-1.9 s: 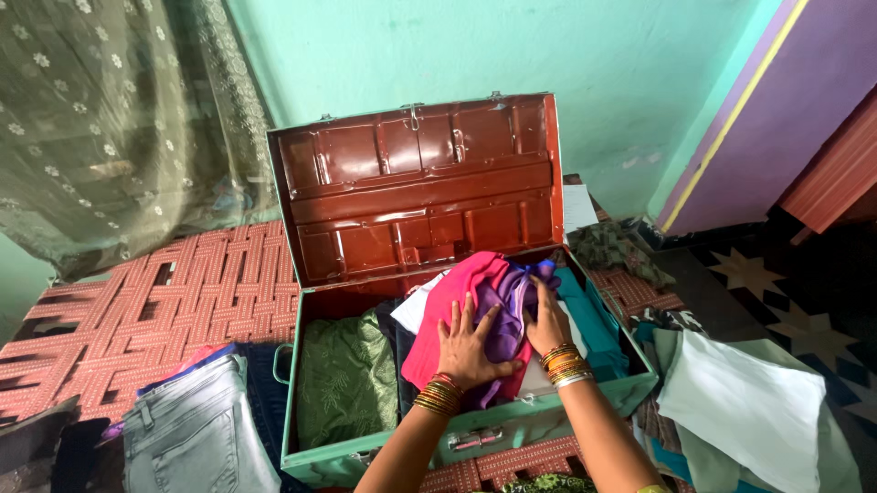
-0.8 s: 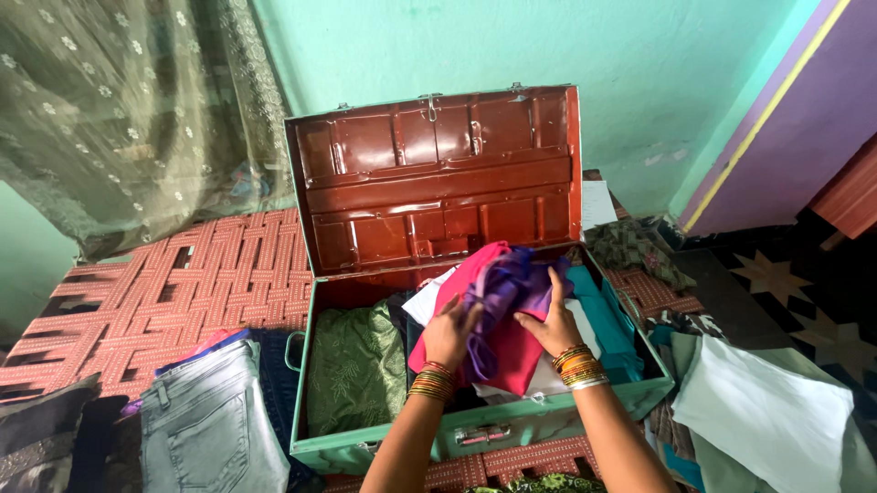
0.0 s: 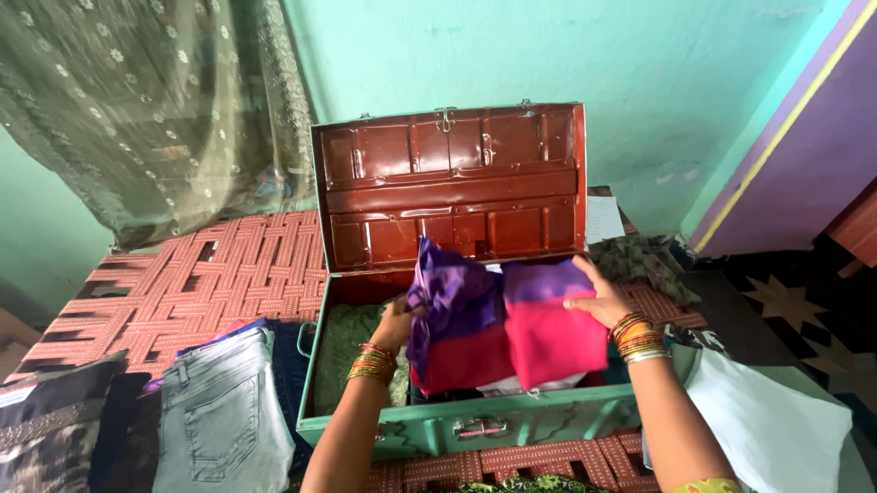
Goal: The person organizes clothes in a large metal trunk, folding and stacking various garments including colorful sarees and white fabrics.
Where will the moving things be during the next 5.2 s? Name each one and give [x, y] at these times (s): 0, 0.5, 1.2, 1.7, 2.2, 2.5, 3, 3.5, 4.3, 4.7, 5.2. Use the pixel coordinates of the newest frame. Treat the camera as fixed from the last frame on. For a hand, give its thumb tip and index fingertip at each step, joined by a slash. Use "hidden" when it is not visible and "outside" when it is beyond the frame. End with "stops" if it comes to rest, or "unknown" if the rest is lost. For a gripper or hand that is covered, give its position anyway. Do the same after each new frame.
pink and purple saree: [504, 322] [506, 327] [509, 320] [573, 348] [566, 355] [557, 351] [538, 350] [523, 347] [530, 345] [530, 347] [533, 353]
left hand: [425, 311]/[422, 309] [437, 310]/[426, 295] [481, 363]/[495, 352] [486, 383]/[497, 378] [499, 367]/[474, 311] [473, 346]/[471, 313] [394, 308]/[389, 288] [368, 317]/[360, 297] [416, 289]/[415, 275] [461, 329]/[446, 293] [437, 322]/[432, 294]
right hand: [565, 306]/[575, 258] [568, 330]/[594, 335] [633, 261]/[630, 255] [788, 325]/[792, 333] [764, 371]/[760, 371] [717, 388]/[736, 400] [546, 345]/[547, 330] [538, 349]/[540, 336] [546, 348]/[547, 339] [544, 351]/[547, 341] [584, 307]/[592, 278]

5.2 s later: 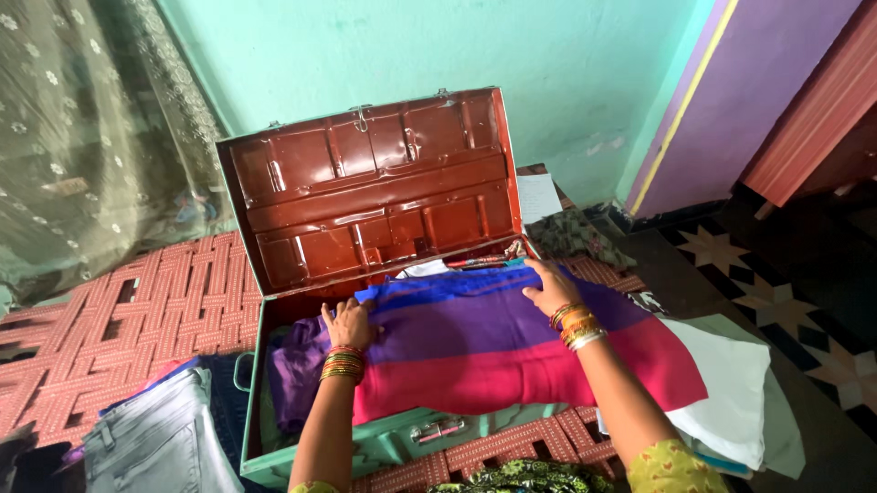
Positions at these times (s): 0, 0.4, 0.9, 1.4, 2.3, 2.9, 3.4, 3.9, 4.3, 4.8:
pink and purple saree: [480, 345] [477, 342] [481, 340] [479, 337] [475, 342] [476, 340] [472, 340] [485, 332] [497, 325] [513, 334]
left hand: [381, 330]/[373, 302] [373, 319]/[369, 305] [359, 285]/[365, 274] [367, 289]/[372, 280] [403, 309]/[384, 283] [302, 352]/[276, 348] [295, 369]/[268, 349] [306, 314]/[292, 292] [380, 254]/[363, 230] [400, 338]/[380, 307]
right hand: [523, 291]/[526, 262] [523, 285]/[528, 275] [530, 273]/[534, 270] [535, 265]/[542, 264] [530, 277]/[533, 272] [529, 278]/[533, 273] [460, 314]/[475, 280] [426, 366]/[438, 325] [429, 365]/[441, 322] [432, 370]/[451, 326]

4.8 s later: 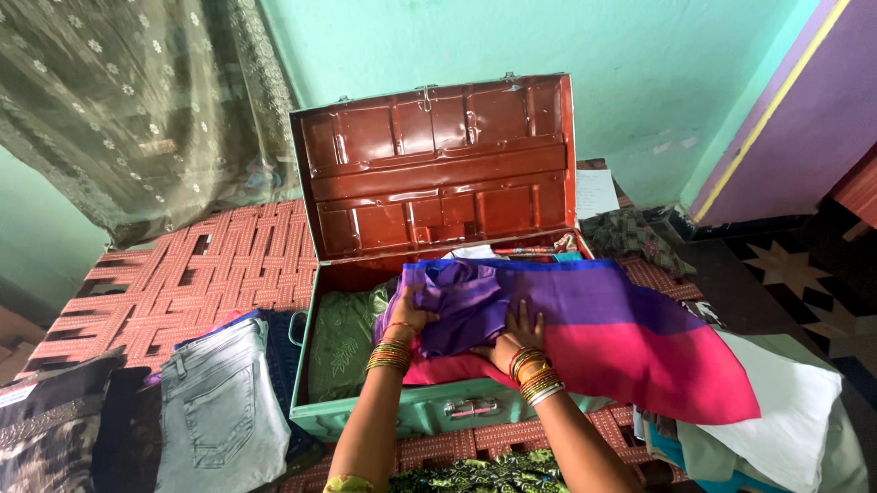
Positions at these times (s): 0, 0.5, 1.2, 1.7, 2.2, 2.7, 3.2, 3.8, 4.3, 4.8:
pink and purple saree: [555, 326] [555, 328] [548, 331] [550, 335] [538, 328] [502, 318] [518, 321] [545, 333] [514, 322] [499, 324]
left hand: [441, 316]/[424, 284] [485, 302]/[474, 270] [508, 334]/[483, 288] [514, 344]/[488, 290] [512, 343]/[486, 287] [508, 341]/[486, 286] [510, 341]/[484, 286] [512, 343]/[487, 288] [512, 343]/[487, 289] [504, 344]/[487, 288]
right hand: [470, 351]/[493, 310] [483, 346]/[494, 309] [588, 308]/[592, 303] [713, 383]/[763, 404] [709, 314]/[712, 305] [513, 366]/[521, 355] [653, 283]/[642, 290] [773, 372]/[757, 373] [556, 316]/[561, 319] [561, 331]/[571, 326]

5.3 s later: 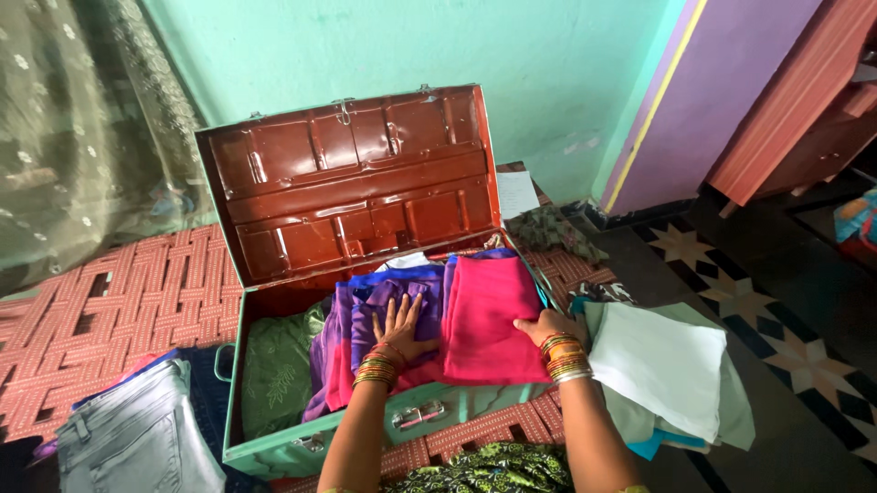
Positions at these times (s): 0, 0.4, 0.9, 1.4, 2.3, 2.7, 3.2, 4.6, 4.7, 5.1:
pink and purple saree: [438, 329] [435, 329] [438, 329] [445, 329] [442, 321] [433, 326] [387, 318] [378, 331] [382, 328] [399, 320]
left hand: [440, 348]/[419, 294] [551, 395]/[523, 326] [531, 366]/[524, 333] [550, 365]/[530, 334] [471, 331]/[475, 328] [369, 306]/[377, 306] [332, 295]/[375, 302] [333, 298]/[354, 298] [331, 295]/[345, 300] [340, 291]/[339, 289]
right hand: [515, 323]/[544, 324] [530, 311]/[556, 298] [533, 310]/[556, 298] [539, 301]/[552, 292] [529, 308]/[528, 299] [512, 291]/[506, 282] [376, 294]/[382, 249] [397, 317]/[405, 316] [405, 317]/[412, 316] [418, 296]/[419, 288]

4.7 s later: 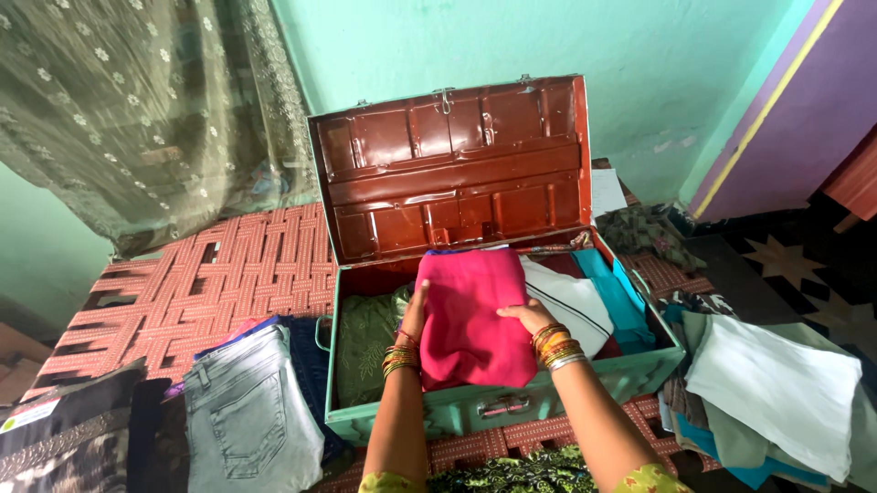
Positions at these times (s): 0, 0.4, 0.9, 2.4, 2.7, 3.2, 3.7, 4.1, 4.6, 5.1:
pink and purple saree: [474, 318] [497, 312] [514, 277] [605, 334] [685, 377] [777, 421] [792, 380] [785, 388] stops
left hand: [429, 281]/[438, 288] [444, 278]/[441, 276] [466, 287]/[505, 278] [528, 277]/[571, 274] [661, 348]/[652, 329] [750, 426]/[746, 375] [758, 385]/[726, 314] [760, 425]/[748, 338] [742, 444]/[813, 390] [737, 448]/[802, 395]
right hand: [499, 310]/[504, 309] [518, 291]/[517, 283] [467, 316]/[477, 269] [672, 326]/[653, 314] [744, 375]/[730, 367] [843, 426]/[845, 407] [844, 391]/outside [848, 408]/[862, 421] [850, 373]/[851, 376] [831, 333]/[841, 319]

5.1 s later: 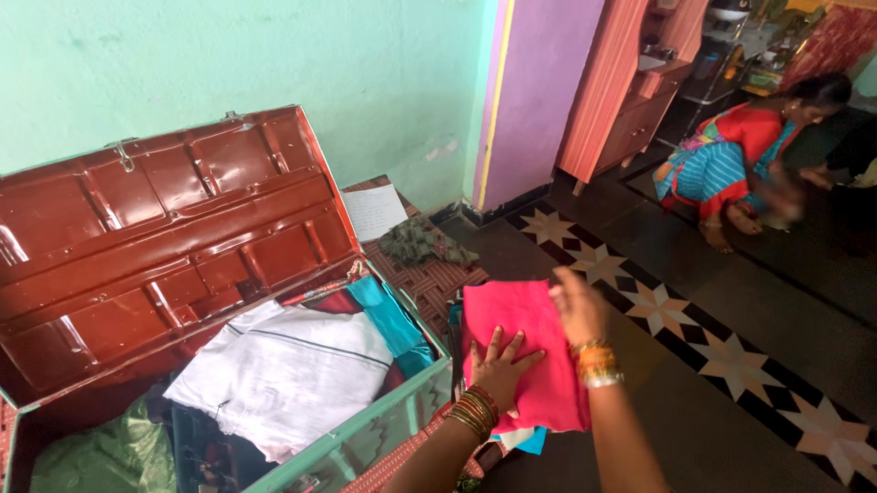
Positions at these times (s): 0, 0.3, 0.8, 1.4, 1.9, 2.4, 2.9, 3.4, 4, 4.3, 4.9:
white cloth with dark stripe: [285, 374] [285, 374] [285, 374] [285, 374] [285, 374] [285, 374] [290, 368] [289, 369] [256, 365] [240, 359] [271, 289]
left hand: [514, 419]/[544, 350] [513, 416]/[543, 347] [514, 416]/[524, 356] [485, 381]/[492, 356] [302, 389]/[280, 355] [303, 385]/[281, 352] [301, 385]/[280, 352] [305, 387]/[279, 352] [321, 362]/[307, 343] [282, 328]/[277, 316] [209, 218]/[205, 209]
right hand: [551, 289]/[556, 273] [547, 304]/[560, 298] [505, 323]/[516, 299] [524, 314]/[537, 294] [513, 301]/[527, 284] [415, 312]/[427, 306] [377, 353]/[396, 336] [376, 337]/[382, 335] [327, 368]/[315, 355] [330, 368]/[315, 361] [359, 329]/[330, 348]

